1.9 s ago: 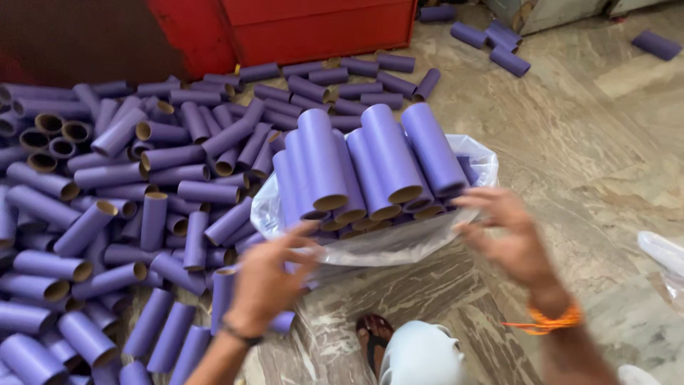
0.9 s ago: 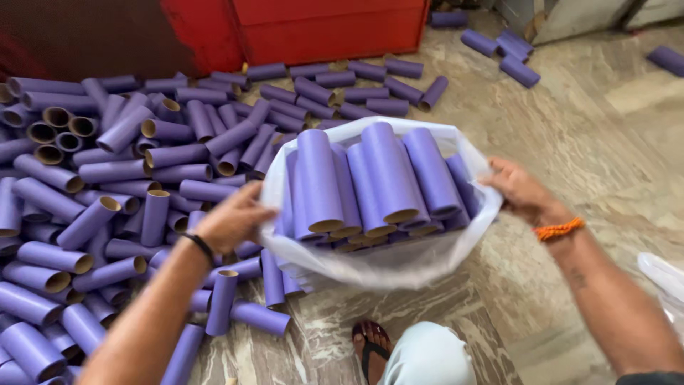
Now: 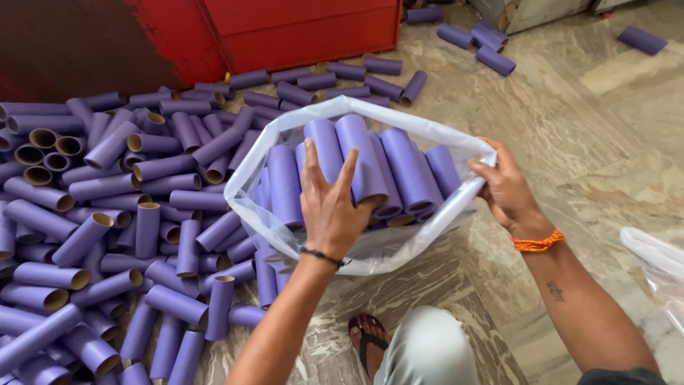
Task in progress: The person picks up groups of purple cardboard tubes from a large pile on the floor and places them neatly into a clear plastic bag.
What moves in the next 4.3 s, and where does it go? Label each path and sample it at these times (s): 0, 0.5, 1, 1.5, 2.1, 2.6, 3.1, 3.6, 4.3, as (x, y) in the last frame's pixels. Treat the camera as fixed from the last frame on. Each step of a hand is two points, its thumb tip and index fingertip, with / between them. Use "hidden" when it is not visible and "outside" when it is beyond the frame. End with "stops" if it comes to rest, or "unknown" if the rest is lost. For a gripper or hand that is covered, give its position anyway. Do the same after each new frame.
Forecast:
clear plastic bag: (358, 192) (374, 197) stops
bunch of purple cardboard tubes: hidden hidden hidden (232, 335) (227, 323) (152, 293) (125, 279) (160, 272) (83, 245)
bunch of purple cardboard tubes: hidden hidden outside outside outside outside outside (153, 354) (74, 340)
bunch of purple cardboard tubes: (351, 163) (411, 170) (340, 190) stops
left hand: (378, 202)/(356, 153) (480, 183)/(472, 164) (248, 365)/(259, 347) outside outside outside outside outside/(153, 379) (88, 376)/(85, 370)
right hand: (475, 161)/(476, 142) (509, 166)/(512, 144) (362, 362)/(328, 348) (254, 316)/(234, 312) (234, 297)/(241, 289) (172, 290)/(166, 302) (151, 281)/(149, 283) (174, 275)/(171, 273) (112, 249)/(114, 241)

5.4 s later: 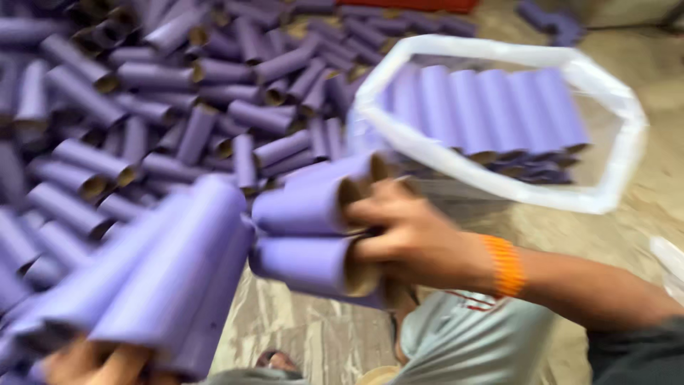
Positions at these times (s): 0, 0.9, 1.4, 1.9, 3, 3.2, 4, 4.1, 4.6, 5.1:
clear plastic bag: (497, 134) (497, 134) (443, 130) (438, 121) (458, 117) (469, 119) (483, 98) (487, 101) (467, 112) (460, 114)
bunch of purple cardboard tubes: (321, 230) outside (602, 26) (565, 37) (606, 24) (606, 24) (606, 24) (606, 24) hidden hidden
bunch of purple cardboard tubes: (160, 273) (486, 45) (486, 45) (486, 45) (486, 45) (486, 45) (486, 45) (486, 45) hidden hidden
pair of purple cardboard tubes: hidden hidden hidden hidden hidden hidden hidden hidden (490, 47) (387, 87)
left hand: (175, 305)/(167, 284) (648, 124)/outside (624, 122)/(610, 80) (607, 104)/(599, 82) (345, 63)/(343, 68) (367, 93)/(374, 87) (340, 25)/(335, 24) (367, 30)/(360, 33) (364, 25)/(368, 17) (354, 39)/(357, 24)
right hand: (382, 265)/(376, 256) (543, 131)/(556, 105) (604, 85)/(591, 80) (629, 63)/(626, 59) (627, 38)/(617, 38) (608, 57)/(591, 57) (678, 38)/outside (571, 82)/(610, 30) (501, 97)/(501, 61) (372, 106)/(365, 120)

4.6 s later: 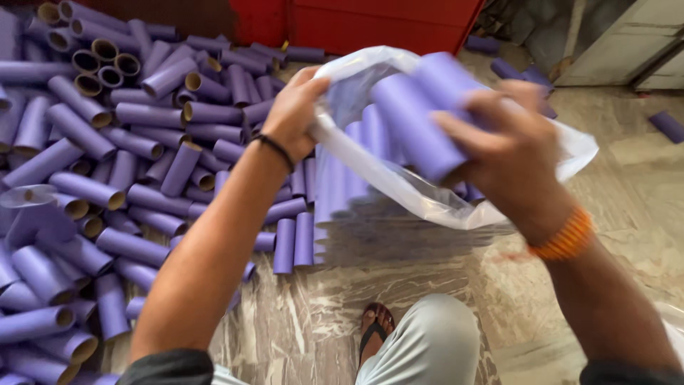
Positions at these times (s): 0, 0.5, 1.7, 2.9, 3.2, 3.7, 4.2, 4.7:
clear plastic bag: (433, 166) (426, 166) (328, 210) stops
bunch of purple cardboard tubes: hidden hidden (314, 246) (297, 217) (263, 236) (237, 211) (227, 232) (260, 247)
bunch of purple cardboard tubes: hidden hidden (189, 338) (230, 307) (194, 300) (170, 341) (118, 350) (151, 330)
pair of purple cardboard tubes: (436, 112) (343, 140) hidden hidden hidden hidden hidden hidden
left hand: (321, 79)/(328, 71) (309, 92)/(315, 78) (192, 360)/(200, 352) (221, 323)/(226, 310) (192, 321)/(196, 312) (148, 375)/(148, 363) outside/(106, 375) (138, 357)/(142, 330)
right hand: (449, 161)/(446, 127) (326, 158)/(322, 170) (312, 261)/(329, 250) (292, 220)/(285, 216) (270, 234)/(266, 234) (243, 234)/(236, 214) (232, 242)/(213, 235) (276, 273)/(263, 265)

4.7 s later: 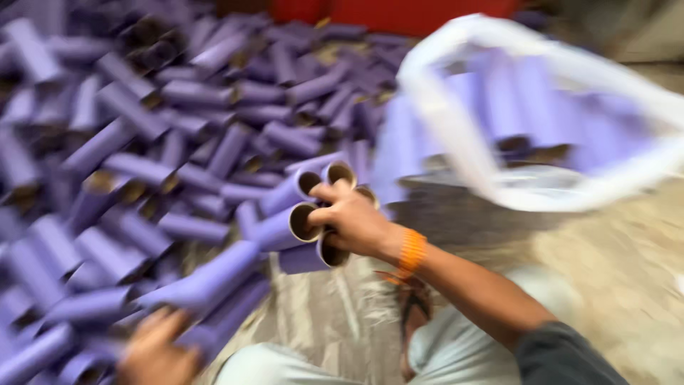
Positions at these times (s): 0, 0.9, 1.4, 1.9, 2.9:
clear plastic bag: (524, 139) (524, 139) (470, 156) (516, 146) (527, 129)
bunch of purple cardboard tubes: (310, 217) (582, 93) stops
bunch of purple cardboard tubes: (212, 297) (543, 48) (543, 48) (543, 48) (466, 79)
left hand: (202, 322)/(204, 297) (524, 180)/(557, 139) (397, 43)/(385, 51) (403, 114)/(400, 105) outside
right hand: (336, 242)/(325, 232) outside (642, 41)/(643, 44) outside (444, 102)/(428, 99)

